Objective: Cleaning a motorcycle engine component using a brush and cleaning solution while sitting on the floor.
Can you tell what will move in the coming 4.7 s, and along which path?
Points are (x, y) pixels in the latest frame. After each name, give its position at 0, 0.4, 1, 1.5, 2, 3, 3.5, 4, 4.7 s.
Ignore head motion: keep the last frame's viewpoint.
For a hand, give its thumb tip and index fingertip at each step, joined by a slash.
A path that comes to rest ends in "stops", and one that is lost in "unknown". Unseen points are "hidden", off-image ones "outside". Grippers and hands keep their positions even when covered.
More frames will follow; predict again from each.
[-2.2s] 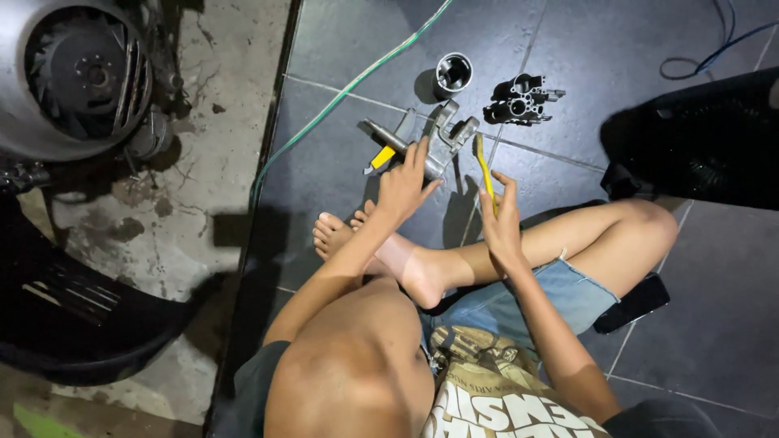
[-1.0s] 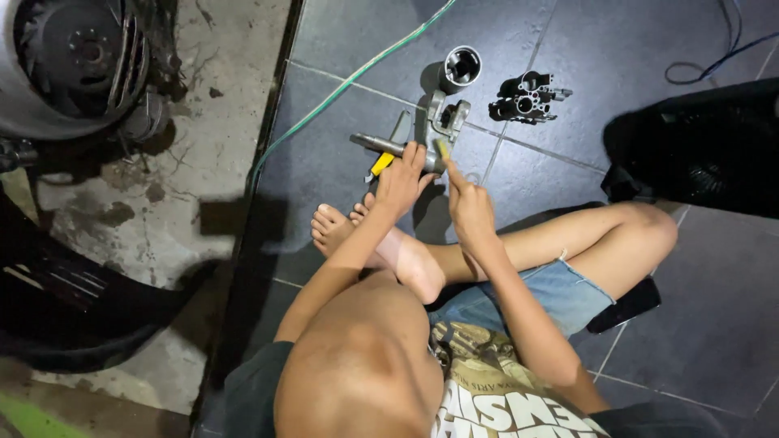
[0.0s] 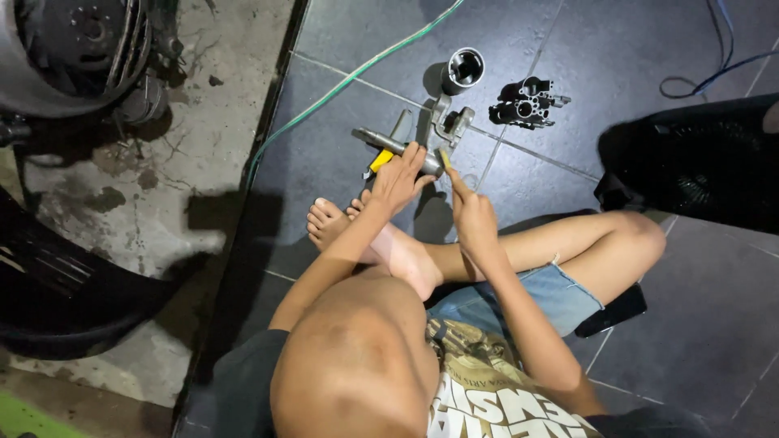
yellow toothbrush: (459, 186) (448, 161) (448, 159) (446, 156) (450, 158) (457, 190) (454, 180) (444, 156) (450, 180)
left hand: (435, 177)/(422, 148) (437, 185)/(421, 150) (425, 196)/(424, 155) (424, 193)/(424, 154) (417, 191)/(421, 156) (413, 187)/(422, 155) (414, 189)/(422, 155) (412, 183)/(419, 151) (413, 190)/(419, 155)
right hand: (455, 192)/(445, 171) (446, 174)/(436, 147) (447, 171)/(437, 148) (444, 164)/(434, 140) (449, 168)/(438, 144) (452, 197)/(438, 178) (453, 183)/(444, 165) (446, 161)/(433, 142) (453, 187)/(441, 166)

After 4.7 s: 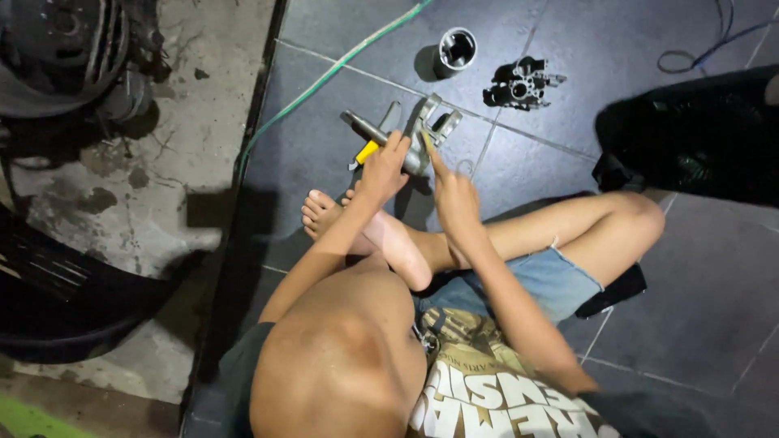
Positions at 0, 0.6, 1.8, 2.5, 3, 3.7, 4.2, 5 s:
yellow toothbrush: (438, 165) (428, 148) (431, 141) (449, 158) (441, 158) (427, 150) (431, 172) (428, 164)
right hand: (441, 173)/(428, 152) (430, 156)/(415, 134) (432, 147)/(415, 129) (450, 168)/(431, 147) (439, 167)/(426, 145) (426, 161)/(413, 139) (427, 176)/(414, 155) (425, 166)/(413, 154)

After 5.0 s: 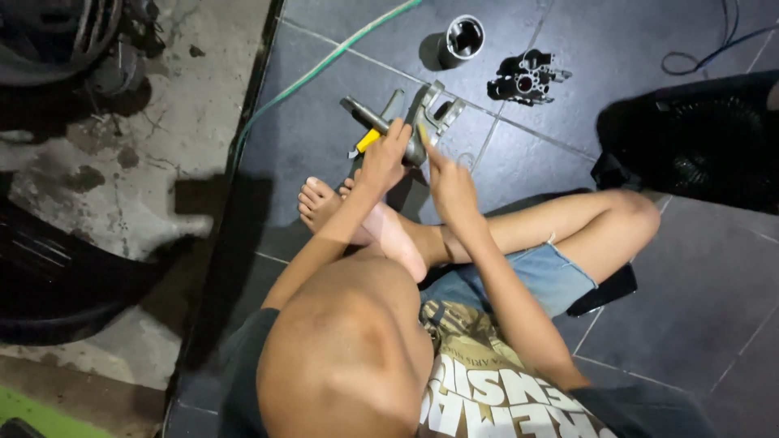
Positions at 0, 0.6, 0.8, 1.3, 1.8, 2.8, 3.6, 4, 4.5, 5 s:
yellow toothbrush: (436, 159) (437, 151) (435, 151) (439, 146) (478, 165) (462, 135) (462, 138) (460, 141) (458, 146) (459, 149)
right hand: (432, 161)/(420, 149) (436, 158)/(425, 142) (435, 156)/(423, 138) (449, 157)/(447, 126) (479, 170)/(467, 157) (469, 127)/(513, 108) (460, 128)/(511, 115) (456, 131)/(490, 111) (460, 135)/(472, 113) (443, 153)/(447, 150)

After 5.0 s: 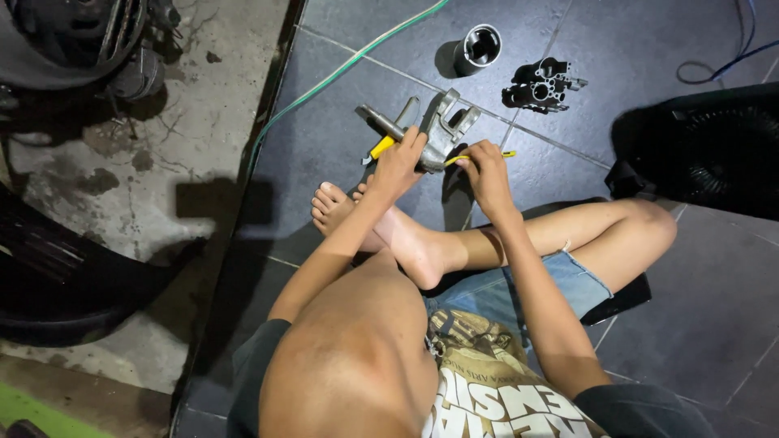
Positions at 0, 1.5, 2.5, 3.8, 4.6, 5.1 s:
yellow toothbrush: (472, 157) (486, 137) (484, 141) (482, 129) (479, 124) (482, 148)
left hand: (420, 169)/(424, 136) (416, 171)/(424, 138) (433, 177)/(421, 137) (442, 174)/(421, 138) (432, 173)/(421, 138) (436, 176)/(420, 139)
right hand: (456, 160)/(460, 157) (434, 150)/(468, 142) (430, 151)/(456, 146) (429, 134)/(453, 132) (425, 126)/(451, 120) (433, 149)/(457, 143)

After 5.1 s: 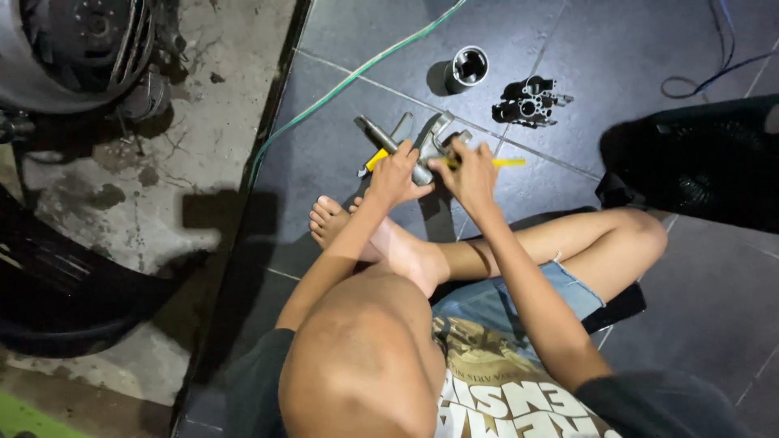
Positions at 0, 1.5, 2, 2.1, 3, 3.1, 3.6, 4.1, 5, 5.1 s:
yellow toothbrush: (475, 163) (478, 168) (471, 153) (467, 136) (480, 191) (483, 187) (482, 180) (478, 179) (473, 185) (463, 171)
left hand: (432, 190)/(415, 156) (430, 193)/(415, 158) (432, 193)/(414, 160) (431, 190)/(413, 159) (426, 195)/(416, 154) (427, 193)/(416, 153) (427, 179)/(420, 154) (425, 181)/(420, 136) stops
right hand: (428, 165)/(451, 158) (432, 168)/(455, 165) (424, 153)/(448, 149) (420, 139)/(443, 134) (440, 188)/(464, 187) (441, 183)/(467, 182) (436, 175)/(460, 177) (433, 171)/(455, 172) (431, 178)/(454, 180) (419, 164)/(443, 166)

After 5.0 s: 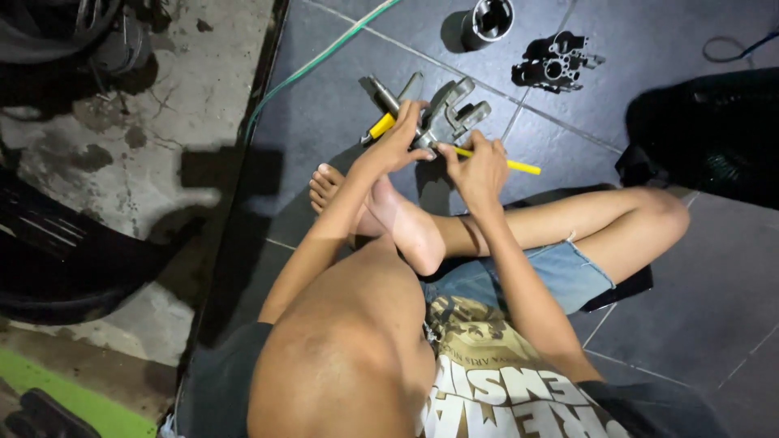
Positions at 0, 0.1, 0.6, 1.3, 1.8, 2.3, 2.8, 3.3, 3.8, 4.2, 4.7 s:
yellow toothbrush: (487, 158) (477, 142) (477, 139) (488, 155) (505, 170) (480, 136) (487, 143) (488, 135) (496, 135) (504, 143) (509, 168)
left hand: (429, 152)/(431, 103) (427, 151)/(432, 103) (427, 150)/(430, 101) (430, 155)/(427, 97) (425, 171)/(428, 102) (425, 167)/(425, 123) (425, 166)/(427, 119) (430, 178)/(432, 126) stops
right hand: (440, 149)/(467, 152) (428, 132)/(455, 135) (425, 128)/(451, 131) (438, 143)/(464, 147) (466, 156)/(490, 162) (422, 139)/(447, 139) (432, 153)/(457, 149) (435, 147)/(460, 139) (438, 144)/(464, 140) (447, 152)/(471, 147) (464, 165)/(490, 165)

